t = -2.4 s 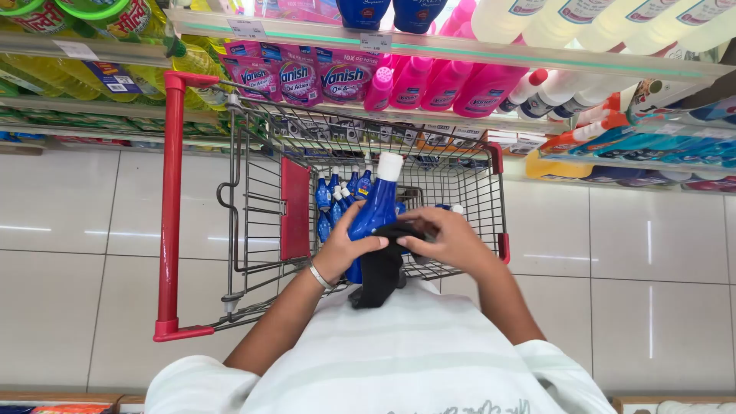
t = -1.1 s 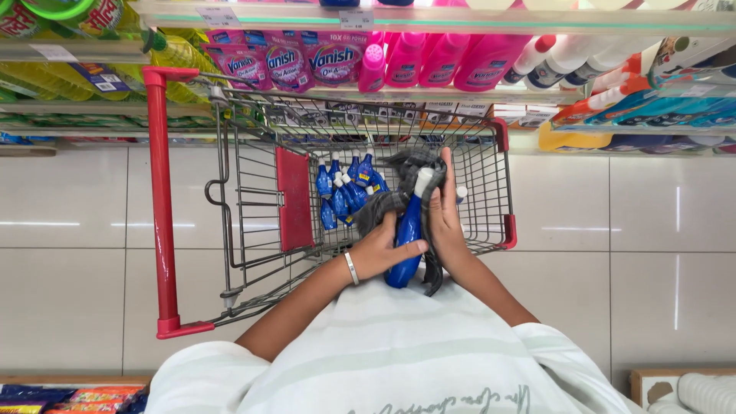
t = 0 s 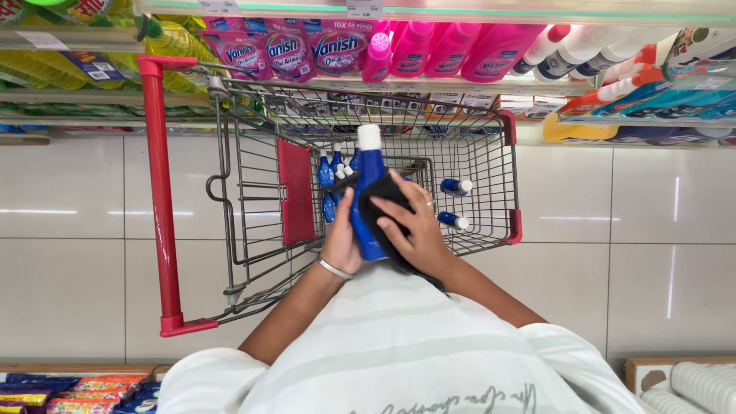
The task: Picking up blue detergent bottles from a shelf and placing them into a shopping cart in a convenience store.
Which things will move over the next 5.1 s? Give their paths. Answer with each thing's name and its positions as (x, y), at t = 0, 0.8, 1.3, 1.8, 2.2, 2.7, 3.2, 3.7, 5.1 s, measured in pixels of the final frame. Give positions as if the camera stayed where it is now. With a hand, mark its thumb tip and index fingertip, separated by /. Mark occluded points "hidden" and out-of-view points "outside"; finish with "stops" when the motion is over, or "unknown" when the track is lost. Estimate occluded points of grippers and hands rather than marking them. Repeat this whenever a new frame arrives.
blue Ujala bottle with white cap: (369, 193) (367, 167) (383, 208) (383, 211) (372, 201) (381, 205) (375, 221) (387, 217) (378, 208)
grey plaid cap with black brim: (385, 213) (382, 235) (406, 196) (414, 201) (405, 226) (413, 234) (413, 237) (420, 221) (423, 245)
left hand: (349, 191)/(380, 186) (339, 169)/(367, 164) (370, 197)/(389, 197) (356, 194)/(387, 200) (345, 194)/(380, 197) (355, 200)/(374, 190) (358, 213)/(379, 216) (365, 211)/(390, 211) (360, 196)/(385, 199)
right hand: (382, 220)/(378, 197) (375, 249)/(377, 217) (402, 178)/(403, 158) (401, 182)/(402, 156) (377, 239)/(367, 220) (385, 253)/(376, 236) (394, 242)/(387, 220) (388, 222)/(385, 198) (408, 237)/(405, 211)

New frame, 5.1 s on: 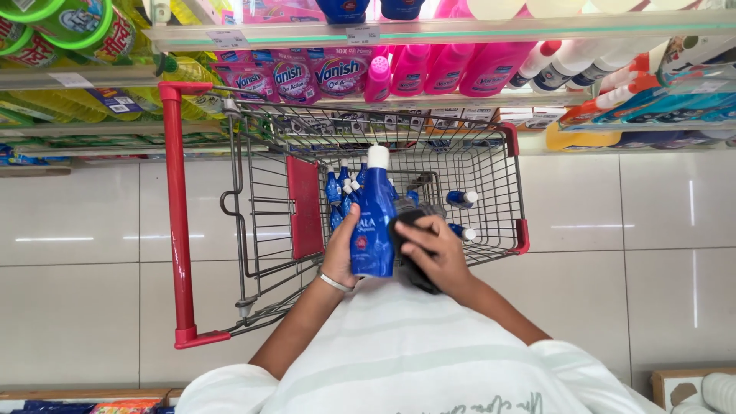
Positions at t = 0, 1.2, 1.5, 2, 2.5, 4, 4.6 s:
blue Ujala bottle with white cap: (375, 216) (375, 214) (364, 204) (414, 158) (416, 29) outside outside
grey plaid cap with black brim: (414, 244) (416, 239) (415, 243) (382, 221) stops
blue Ujala bottle with white cap: (403, 7) (403, 7) (403, 7) (403, 7) outside outside outside
left hand: (358, 205)/(382, 208) (349, 203)/(372, 203) (354, 201)/(352, 190) (412, 176)/(407, 139) (408, 56)/(403, 4) (411, 37)/outside (444, 202)/(455, 181)
right hand: (405, 242)/(401, 218) (388, 256)/(380, 240) (419, 218)/(418, 205) (407, 185)/(426, 149) (406, 67)/(433, 16) (422, 43)/outside (482, 192)/(484, 170)

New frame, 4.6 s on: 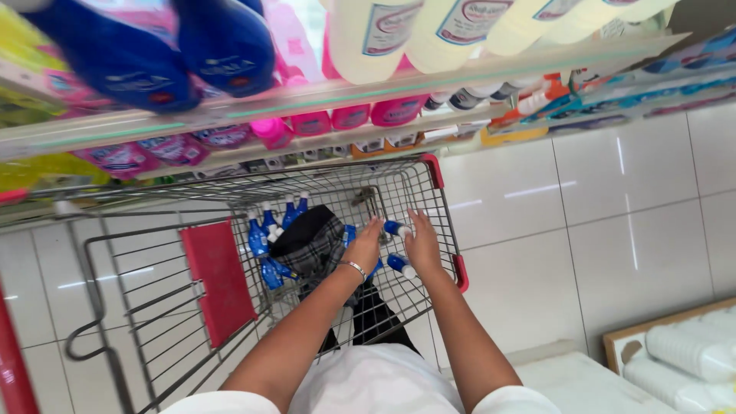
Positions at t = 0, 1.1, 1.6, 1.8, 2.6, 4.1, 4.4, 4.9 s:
grey plaid cap with black brim: (313, 245) (315, 246) (312, 254) (329, 247) (309, 288) (283, 282) (336, 274) (348, 272)
blue Ujala bottle with white cap: (397, 229) (306, 288) (277, 294) (288, 282) (299, 244) (339, 277) (333, 273) (314, 270)
left hand: (373, 242)/(381, 218) (296, 259)/(302, 271) (237, 281)/(263, 269) (242, 274)/(271, 261) (259, 286)/(297, 276) (297, 301)/(324, 302) (323, 331)/(321, 299) (295, 315)/(297, 291)
right hand: (410, 229)/(409, 205) (328, 271)/(335, 269) (334, 267)/(341, 257) (363, 246)/(355, 243) (308, 349)/(330, 344) (333, 279)/(322, 269) (329, 310)/(332, 281) (387, 270)/(396, 260)

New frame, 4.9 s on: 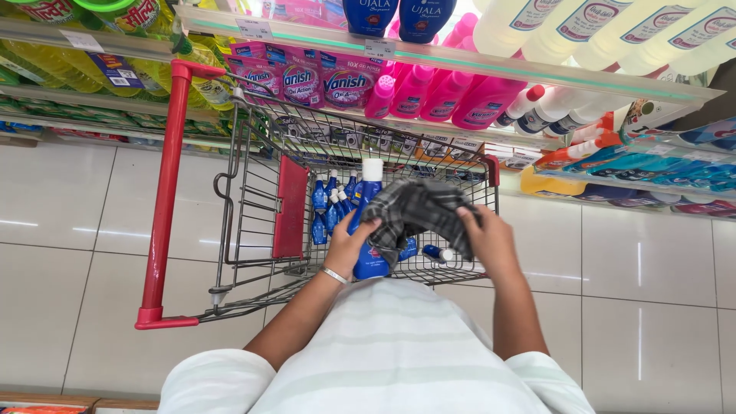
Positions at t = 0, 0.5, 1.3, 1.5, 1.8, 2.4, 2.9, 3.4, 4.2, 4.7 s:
grey plaid cap with black brim: (419, 213) (500, 226) (385, 237) (406, 228) (395, 235) (397, 226) (399, 220) (392, 233) (397, 240) (386, 252)
blue Ujala bottle with white cap: (369, 224) (361, 216) (364, 207) (368, 219) (372, 223) (378, 228) (379, 230) (365, 227) (371, 222) (368, 231)
left hand: (377, 223)/(376, 212) (335, 198)/(361, 199) (346, 195)/(367, 200) (350, 201)/(374, 212) (355, 205)/(376, 208) (359, 220)/(383, 222) (358, 220)/(378, 218) (345, 215)/(367, 216) (351, 218)/(378, 222) (348, 219)/(368, 220)
right hand: (457, 214)/(463, 212) (482, 198)/(478, 196) (380, 249)/(371, 227) (396, 224)/(395, 208) (382, 228)/(371, 206) (385, 217)/(382, 196) (391, 223)/(385, 202) (383, 233)/(378, 212) (374, 271)/(351, 256) (376, 263)/(363, 245)

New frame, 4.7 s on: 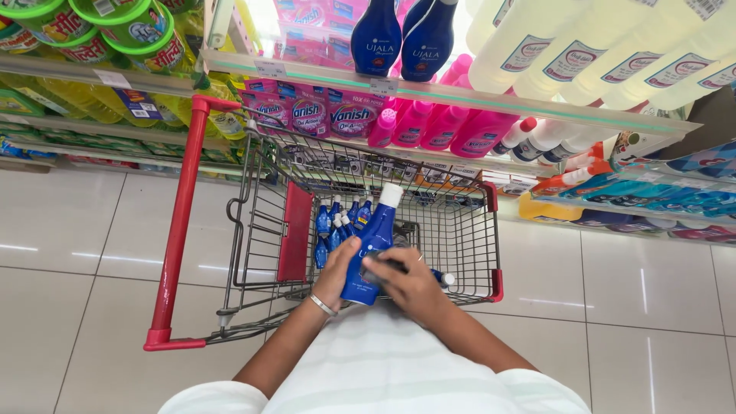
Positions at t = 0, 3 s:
blue Ujala bottle with white cap: (371, 250) (362, 142)
left hand: (352, 239)/(371, 239) (364, 166)/(341, 132)

